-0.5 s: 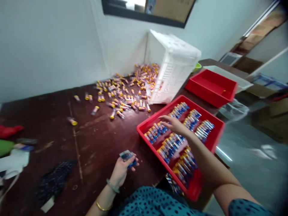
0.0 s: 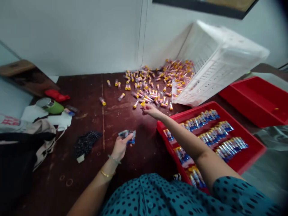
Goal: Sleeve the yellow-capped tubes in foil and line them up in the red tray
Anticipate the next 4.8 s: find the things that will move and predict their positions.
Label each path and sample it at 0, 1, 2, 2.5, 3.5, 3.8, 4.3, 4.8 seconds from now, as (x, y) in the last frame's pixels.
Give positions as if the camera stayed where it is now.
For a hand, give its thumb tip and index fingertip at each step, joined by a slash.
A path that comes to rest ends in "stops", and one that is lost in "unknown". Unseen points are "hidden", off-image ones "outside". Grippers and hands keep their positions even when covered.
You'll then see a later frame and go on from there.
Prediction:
stack of blue foil sleeves: (127, 136) (140, 145) (152, 148) (157, 150) (156, 153) (150, 152) (127, 143) (130, 141)
yellow-capped tube: (144, 109) (160, 130) (161, 144) (160, 152) (228, 156) hidden hidden hidden
yellow-capped tube: (136, 104) (136, 104) (136, 104) (136, 104) (136, 104) (136, 104) (134, 106) (142, 116)
left hand: (135, 135)/(133, 137) (151, 151)/(145, 149) (161, 151)/(159, 148) (167, 154)/(164, 150) (164, 154)/(162, 153) (157, 152)/(156, 152) (134, 140)/(134, 141) (140, 143)/(137, 139)
right hand: (142, 114)/(141, 112) (165, 132)/(164, 125) (168, 143)/(168, 142) (167, 154)/(166, 152) (225, 154)/(222, 147) (210, 137)/(207, 133) (135, 107)/(131, 106) (137, 140)/(139, 141)

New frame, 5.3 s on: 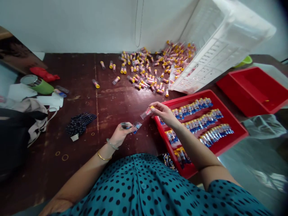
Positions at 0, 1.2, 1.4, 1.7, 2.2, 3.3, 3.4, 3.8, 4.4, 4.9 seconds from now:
stack of blue foil sleeves: (127, 127) (132, 125) (132, 125) (137, 125) (144, 127) (146, 130) (146, 131) (133, 127) (128, 121) (129, 122)
yellow-capped tube: (147, 112) (152, 113) (149, 116) (148, 121) (151, 129) (214, 134) (209, 133) hidden hidden hidden
yellow-capped tube: hidden hidden hidden hidden hidden hidden hidden hidden (166, 91) (144, 115)
left hand: (137, 128)/(134, 129) (141, 129)/(137, 128) (142, 129)/(138, 129) (145, 128)/(144, 125) (153, 129)/(151, 125) (154, 130)/(153, 126) (154, 132)/(153, 130) (140, 124)/(141, 125) (135, 119)/(135, 119) (137, 120)/(136, 121)
right hand: (150, 110)/(148, 108) (159, 107)/(156, 105) (154, 112)/(153, 110) (152, 118)/(153, 117) (153, 132)/(154, 128) (214, 133)/(213, 126) (211, 133)/(208, 127) (196, 126)/(197, 130) (164, 90)/(164, 88) (138, 121)/(140, 122)

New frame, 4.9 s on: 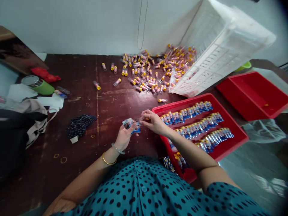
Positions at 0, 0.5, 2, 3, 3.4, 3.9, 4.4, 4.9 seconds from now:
stack of blue foil sleeves: (130, 125) (131, 128) (143, 133) (144, 131) (144, 131) (154, 132) (158, 132) (157, 133)
yellow-capped tube: (145, 118) (154, 115) (153, 132) (154, 133) (154, 132) (196, 131) (167, 131) (166, 130)
left hand: (138, 123)/(136, 124) (140, 130)/(137, 130) (152, 134)/(152, 134) (153, 134)/(152, 130) (154, 133)/(152, 129) (163, 136)/(163, 133) (167, 134)/(167, 131) (166, 134)/(166, 130)
right hand: (139, 124)/(141, 125) (158, 113)/(155, 109) (156, 126)/(156, 127) (154, 133)/(155, 131) (156, 133)/(155, 131) (201, 129)/(200, 118) (165, 148)/(173, 120) (165, 143)/(174, 120)

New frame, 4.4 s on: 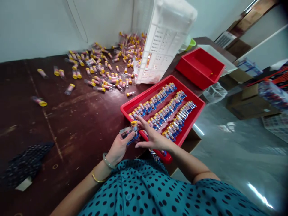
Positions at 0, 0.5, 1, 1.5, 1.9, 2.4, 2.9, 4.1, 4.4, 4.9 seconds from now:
stack of blue foil sleeves: (126, 133) (126, 134) (126, 133) (129, 133) (140, 123) (132, 131) (125, 131) (71, 143) (80, 144) (86, 142)
yellow-capped tube: (135, 129) (134, 128) (134, 128) (181, 106) (178, 105) (178, 119) (145, 107) hidden hidden hidden
yellow-capped tube: (100, 89) (100, 89) (100, 89) (100, 89) (100, 89) (100, 89) (100, 89) (101, 95) hidden hidden
left hand: (135, 132)/(137, 128) (135, 132)/(136, 127) (135, 132)/(137, 127) (136, 130)/(136, 132) (148, 121)/(148, 122) (141, 130)/(141, 129) (132, 126)/(135, 127) (76, 137)/(83, 137) (88, 140)/(91, 137) (95, 138)/(95, 138)
right hand: (137, 147)/(137, 116) (136, 142)/(137, 115) (136, 143)/(136, 116) (179, 105)/(179, 98) (179, 106)/(177, 97) (175, 117)/(176, 116) (147, 105)/(149, 108) (98, 100)/(96, 103) (87, 136)/(92, 135) (97, 134)/(101, 134)

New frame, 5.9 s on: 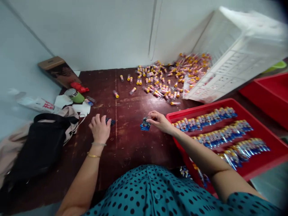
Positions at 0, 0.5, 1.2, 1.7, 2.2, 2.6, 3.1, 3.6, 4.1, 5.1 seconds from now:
stack of blue foil sleeves: (145, 124) (152, 137) (148, 132) (144, 130) (152, 131) (159, 133) (161, 133) (163, 136) (160, 135) (146, 127)
yellow-capped tube: hidden hidden hidden (164, 122) (163, 128) (167, 139) (170, 139) (251, 144) hidden hidden
yellow-capped tube: (175, 103) (175, 103) (175, 103) (175, 103) (175, 103) (175, 103) (175, 103) (175, 103) (175, 103) (159, 136)
left hand: (113, 119)/(112, 118) (153, 140)/(161, 141) (155, 134)/(153, 133) (154, 135)/(150, 134) (160, 134)/(159, 133) (167, 137)/(167, 136) (169, 136)/(168, 134) (172, 139)/(170, 135) (168, 136)/(166, 137) (154, 129)/(152, 128)
right hand: (147, 120)/(150, 122) (152, 134)/(152, 134) (157, 130)/(157, 131) (168, 119)/(165, 117) (165, 126)/(167, 124) (168, 140)/(167, 134) (170, 139)/(170, 135) (246, 141)/(247, 139) (216, 116)/(212, 116) (151, 125)/(153, 127)

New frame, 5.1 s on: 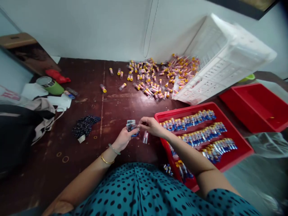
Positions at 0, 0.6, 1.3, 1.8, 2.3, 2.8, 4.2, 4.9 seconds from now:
stack of blue foil sleeves: (132, 127) (130, 132) (129, 130) (130, 131) (130, 131) (134, 130) (140, 131) (136, 127)
yellow-capped tube: (146, 136) (150, 122) (152, 124) (153, 124) (155, 126) (146, 128) (225, 139) hidden
left hand: (140, 130)/(139, 129) (138, 138)/(135, 138) (138, 134)/(135, 133) (138, 133)/(136, 133) (139, 135)/(137, 134) (142, 135)/(140, 133) (148, 133)/(146, 129) (142, 129)/(141, 129)
right hand: (138, 125)/(140, 127) (147, 110)/(148, 114) (148, 110)/(148, 115) (143, 116)/(144, 116) (151, 111)/(152, 115) (143, 112)/(144, 115) (220, 136)/(223, 129) (168, 101)/(168, 101)

